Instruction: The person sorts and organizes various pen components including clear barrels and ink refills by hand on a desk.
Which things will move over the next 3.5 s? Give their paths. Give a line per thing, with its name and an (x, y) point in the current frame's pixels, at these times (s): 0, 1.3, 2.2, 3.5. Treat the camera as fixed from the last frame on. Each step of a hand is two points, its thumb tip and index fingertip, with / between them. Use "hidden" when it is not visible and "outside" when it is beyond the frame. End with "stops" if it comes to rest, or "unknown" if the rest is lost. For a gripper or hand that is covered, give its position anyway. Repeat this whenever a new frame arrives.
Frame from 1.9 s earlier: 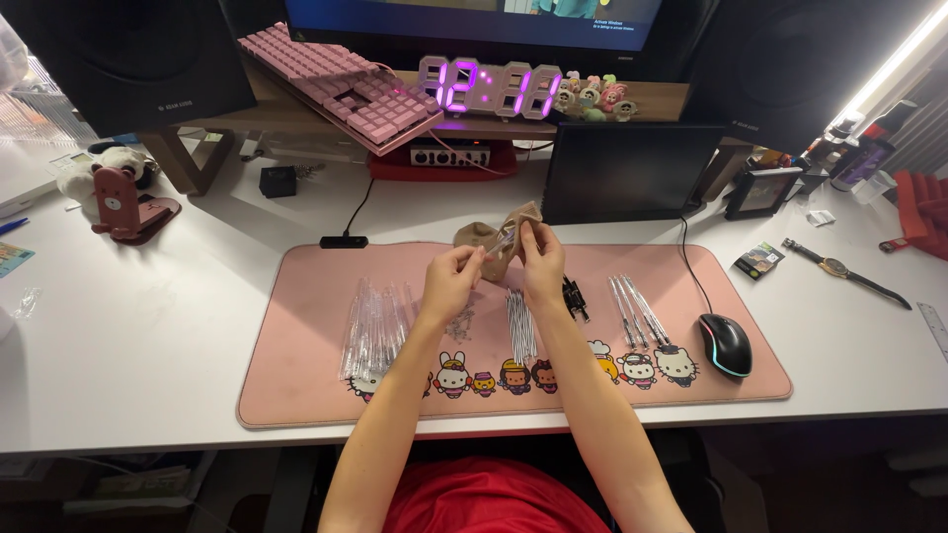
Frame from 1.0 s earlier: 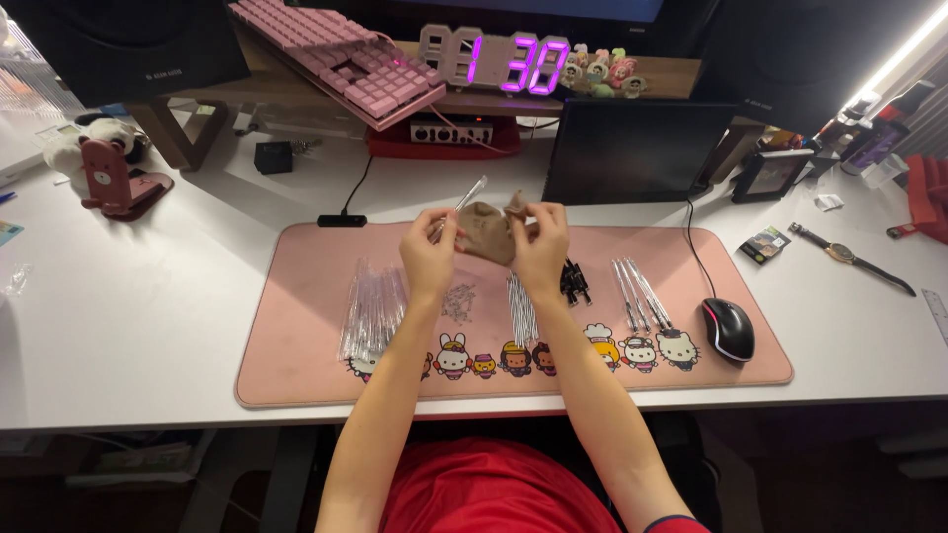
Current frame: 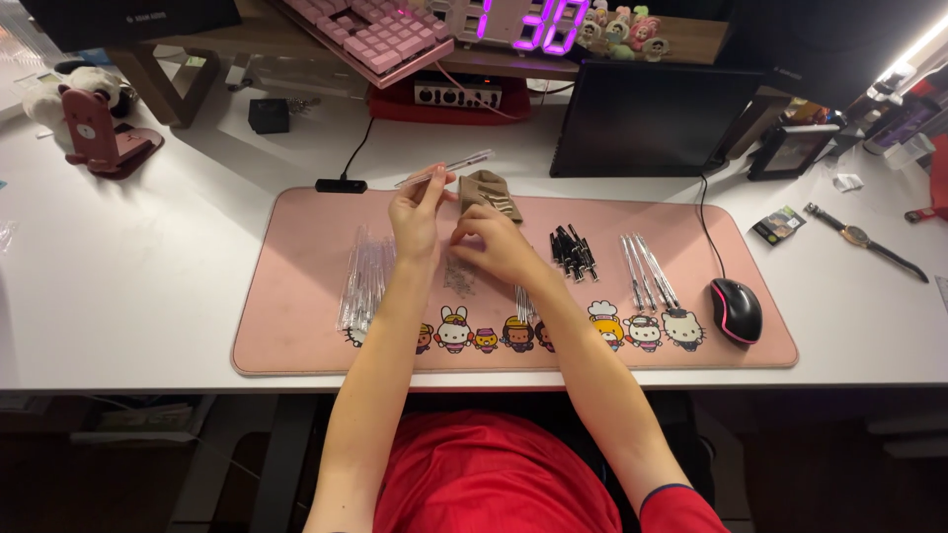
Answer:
clear pen barrel: (446, 169) (441, 166) (461, 188) (469, 184)
left hand: (443, 169)/(443, 164) (436, 167)/(435, 160) (459, 176)/(471, 178) (464, 179)/(462, 174)
right hand: (453, 250)/(455, 243) (437, 246)/(445, 236) (518, 192)/(508, 176) (522, 184)/(521, 182)

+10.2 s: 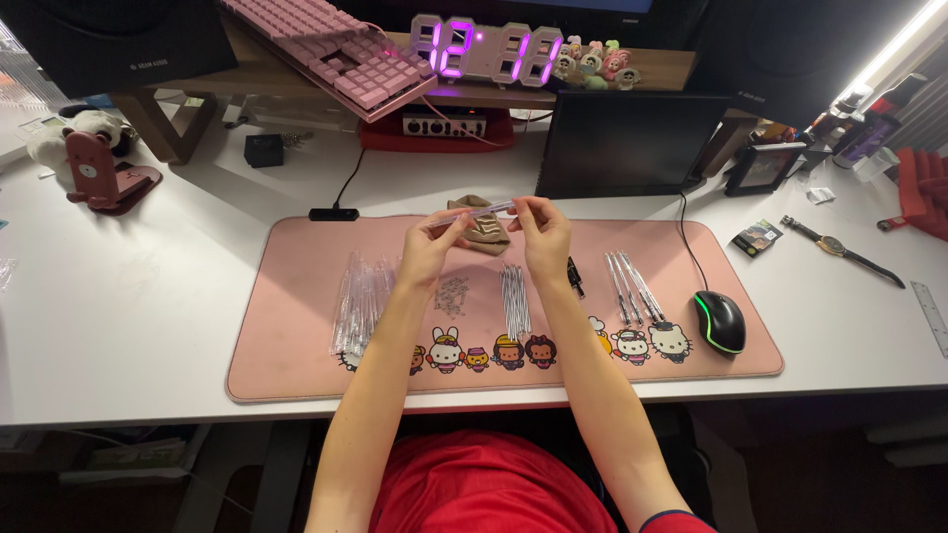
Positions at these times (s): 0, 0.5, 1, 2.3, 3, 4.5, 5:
clear pen barrel: (471, 213) (471, 212) (504, 217) (492, 226) (443, 207) (293, 303) (309, 308)
right hand: (518, 201)/(514, 199) (518, 200)/(514, 198) (535, 197)/(523, 189) (504, 210)/(501, 196) (541, 205)/(530, 193) (513, 302)/(530, 308) (523, 299)/(533, 311)

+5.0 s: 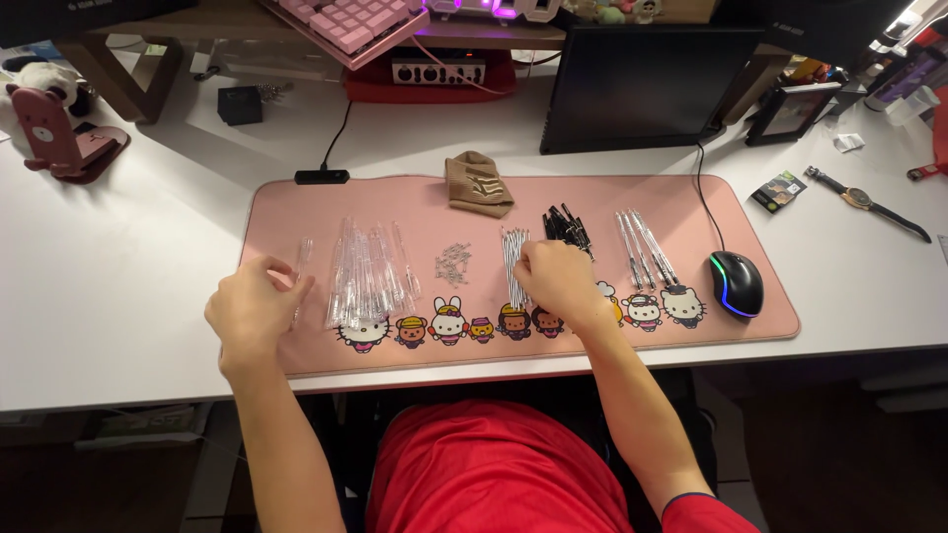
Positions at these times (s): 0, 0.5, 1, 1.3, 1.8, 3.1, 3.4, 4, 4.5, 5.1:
white ink refill: hidden (507, 222) (434, 173) (407, 161) (457, 148) (481, 185) (480, 186) (481, 187) (467, 167) (427, 160)
left hand: (306, 279)/(285, 275) (325, 243)/(334, 235) (452, 195)/(456, 199) (410, 167)/(419, 175) (449, 165)/(458, 171) (483, 191)/(485, 194) (480, 190)/(482, 195) (481, 193)/(483, 198) (472, 173)/(473, 154) (436, 161)/(450, 163)
right hand: (526, 266)/(536, 278) (513, 241)/(524, 254) (452, 205)/(459, 209) (452, 194)/(463, 173) (482, 165)/(486, 155) (499, 155)/(497, 163) (490, 161)/(490, 166) (495, 156)/(493, 162) (498, 155)/(495, 156) (505, 153)/(502, 155)

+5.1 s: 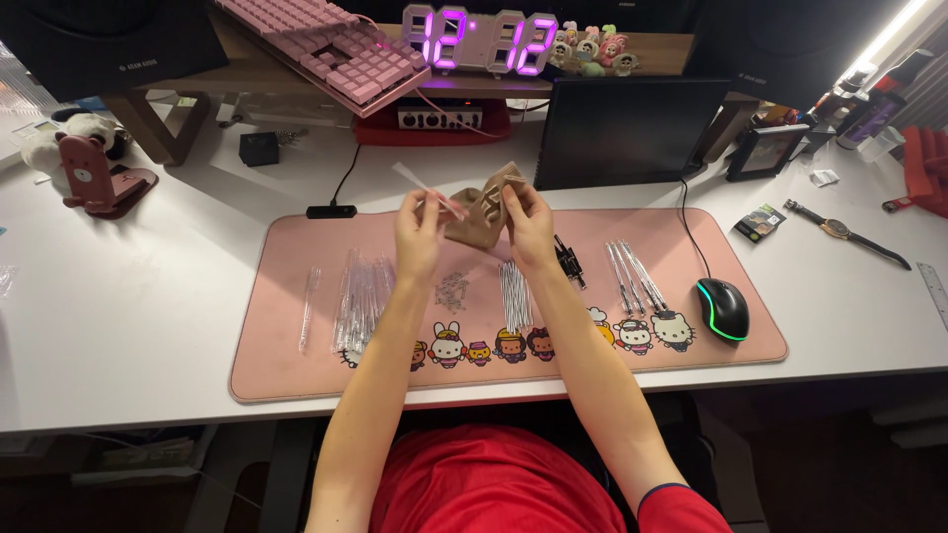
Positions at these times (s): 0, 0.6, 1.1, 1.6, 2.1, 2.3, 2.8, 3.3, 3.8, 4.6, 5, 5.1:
clear pen barrel: (308, 308) (308, 308) (308, 308) (308, 308) (308, 308) (308, 308) (308, 308) (308, 308) (309, 288) (472, 252) (471, 260) (470, 260)
white ink refill: (428, 191) (482, 203) (482, 215) (482, 212) (447, 198) (451, 177) (489, 206) (505, 197) (508, 197) (521, 198) stops
left hand: (437, 192)/(449, 194) (488, 220)/(485, 220) (486, 221)/(487, 227) (485, 221)/(485, 227) (453, 205)/(458, 210) (449, 199)/(454, 207) (480, 221)/(480, 225) (310, 266)/(285, 265) (312, 276)/(297, 290) (481, 235)/(491, 236) stops
right hand: (500, 185)/(498, 187) (483, 197)/(484, 203) (495, 188)/(490, 192) (494, 189)/(492, 193) (510, 181)/(509, 178) (480, 224)/(476, 216) (493, 196)/(483, 194) (517, 185)/(515, 181) (521, 184)/(517, 183) (544, 179)/(557, 164) stops

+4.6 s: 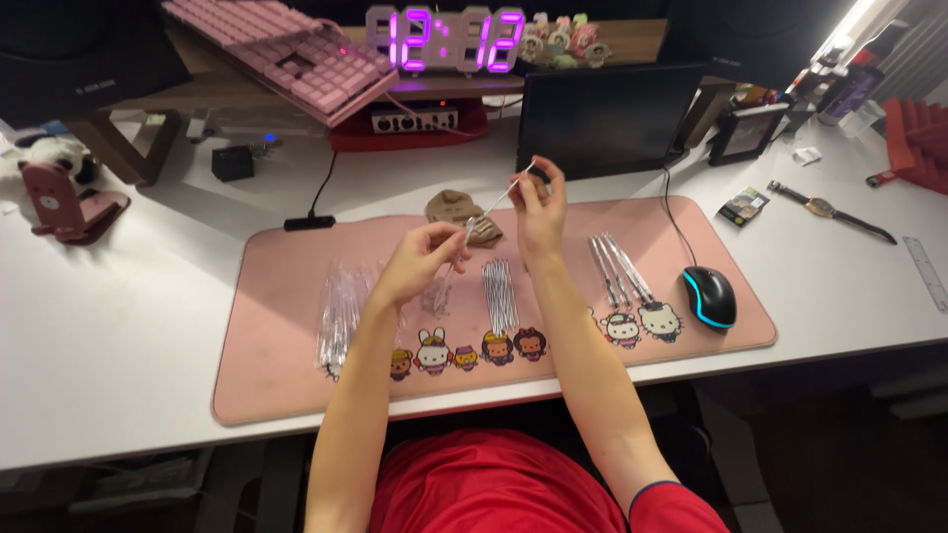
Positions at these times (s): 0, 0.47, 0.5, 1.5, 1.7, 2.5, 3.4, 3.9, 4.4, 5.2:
clear pen barrel: (452, 255) (452, 263) (451, 263) (441, 252) (441, 251) (422, 241) (457, 331) (466, 340) (450, 347) (450, 347)
white ink refill: (502, 195) (500, 197) (499, 198) (448, 240) (446, 242) (423, 243) (457, 331) (465, 340) (448, 347) (448, 347)
black pen clicker part: hidden hidden hidden hidden hidden hidden hidden (564, 235) (551, 189) (446, 196)
left hand: (462, 236)/(473, 236) (465, 242)/(475, 241) (465, 242)/(475, 241) (449, 223)/(457, 223) (447, 222)/(455, 220) (428, 214)/(433, 206) (465, 335)/(474, 321) (463, 352)/(465, 337) (476, 292)/(473, 273) (442, 209)/(442, 204)
right hand: (524, 175)/(536, 159) (521, 176)/(531, 161) (520, 176)/(530, 161) (464, 202)/(462, 196) (462, 204)/(459, 199) (526, 212)/(525, 209) (561, 244)/(569, 244) (566, 235)/(574, 238) (549, 198)/(554, 198) (448, 221)/(456, 212)

